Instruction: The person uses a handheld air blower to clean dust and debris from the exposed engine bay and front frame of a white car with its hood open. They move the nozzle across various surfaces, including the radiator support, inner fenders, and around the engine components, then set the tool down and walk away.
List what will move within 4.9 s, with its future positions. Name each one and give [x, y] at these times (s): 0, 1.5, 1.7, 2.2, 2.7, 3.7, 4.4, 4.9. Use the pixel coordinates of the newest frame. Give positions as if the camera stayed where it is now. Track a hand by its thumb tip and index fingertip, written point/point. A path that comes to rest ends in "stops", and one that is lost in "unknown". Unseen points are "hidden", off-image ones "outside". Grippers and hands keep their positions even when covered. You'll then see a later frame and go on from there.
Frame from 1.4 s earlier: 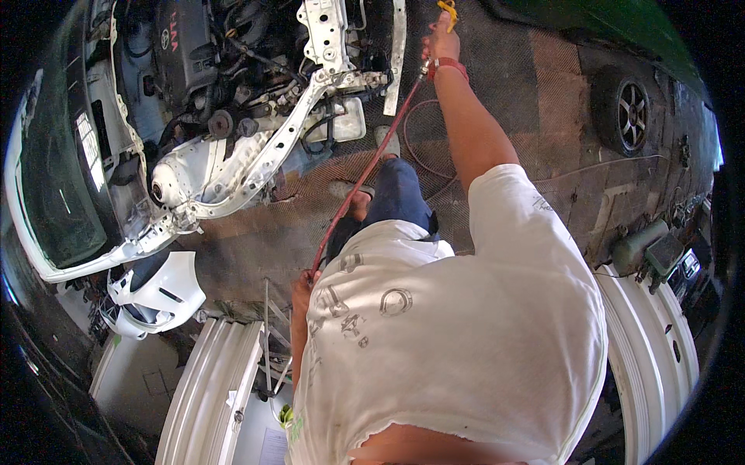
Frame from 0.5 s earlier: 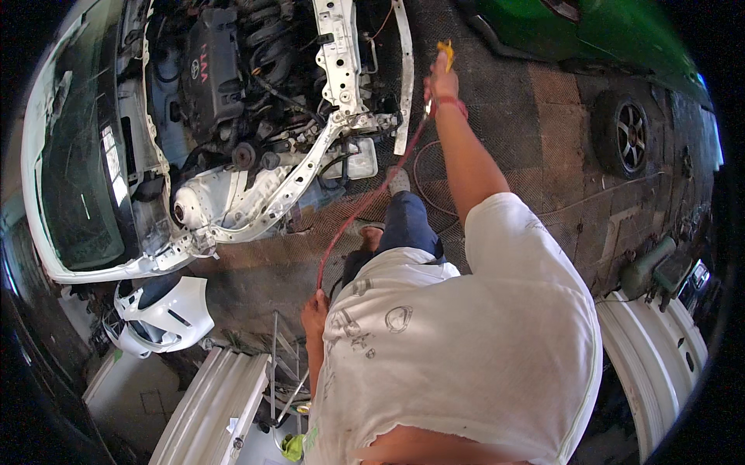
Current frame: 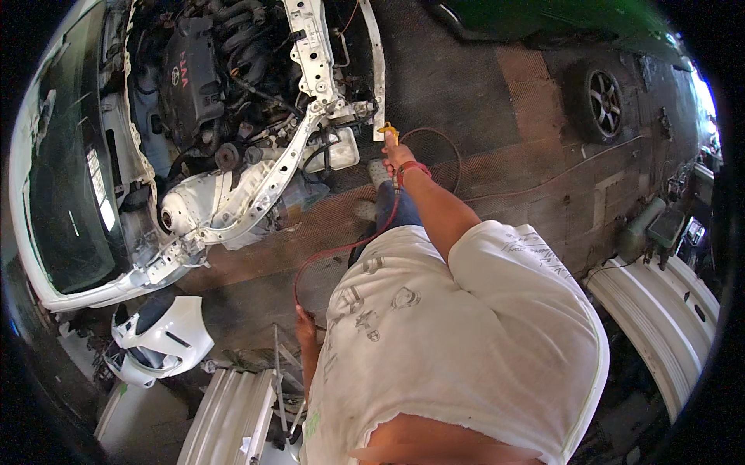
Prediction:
yellow air blow gun: [390, 134] outside outside outside [298, 67] [606, 274] [622, 208] [627, 224]
red air hose: [343, 246] [413, 106] [416, 84] [399, 39] [475, 113] [596, 248] [629, 188] [635, 187]
left hand: [299, 305]/[313, 318] [407, 183]/[408, 206] [425, 140]/[426, 166] [456, 71]/[464, 97] [542, 144]/[545, 152] [632, 253]/[631, 244] [651, 207]/[646, 200] [658, 200]/[653, 193]
right hand: [386, 129]/[382, 152] outside outside outside [311, 62]/[325, 74] [512, 292]/[502, 275] [490, 317]/[479, 309] [544, 329]/[537, 328]

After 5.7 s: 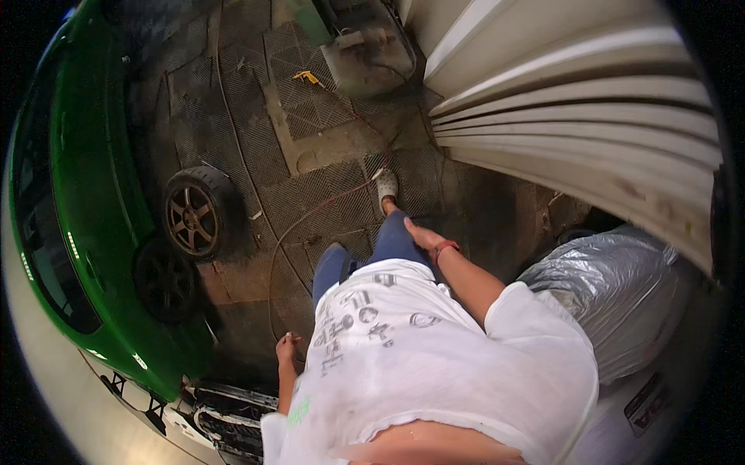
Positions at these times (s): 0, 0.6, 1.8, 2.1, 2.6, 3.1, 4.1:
left hand: [293, 327]/[297, 329] [324, 319]/[322, 319] [386, 332]/[386, 329] [417, 333]/[419, 328] [469, 346]/[474, 337] [442, 365]/[446, 357] [405, 429]/[408, 424]
right hand: [405, 217]/[404, 227] [345, 72]/[357, 66] [415, 188]/[409, 178] [387, 251]/[379, 239] [389, 262]/[384, 251] [328, 341]/[324, 333] [331, 409]/[327, 405]

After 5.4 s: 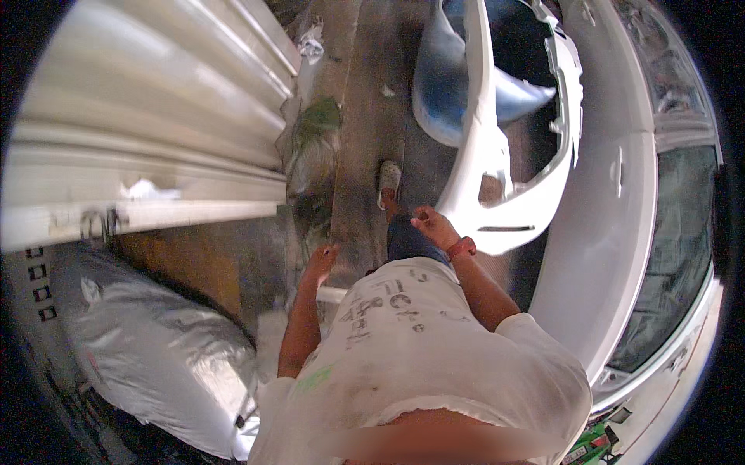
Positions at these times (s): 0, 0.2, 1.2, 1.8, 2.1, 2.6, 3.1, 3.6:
left hand: [339, 250]/[336, 251] [321, 241]/[319, 246] [284, 18]/[284, 25] outside outside outside outside outside
right hand: [412, 221]/[417, 212] [398, 155]/[404, 152] outside outside outside outside outside outside

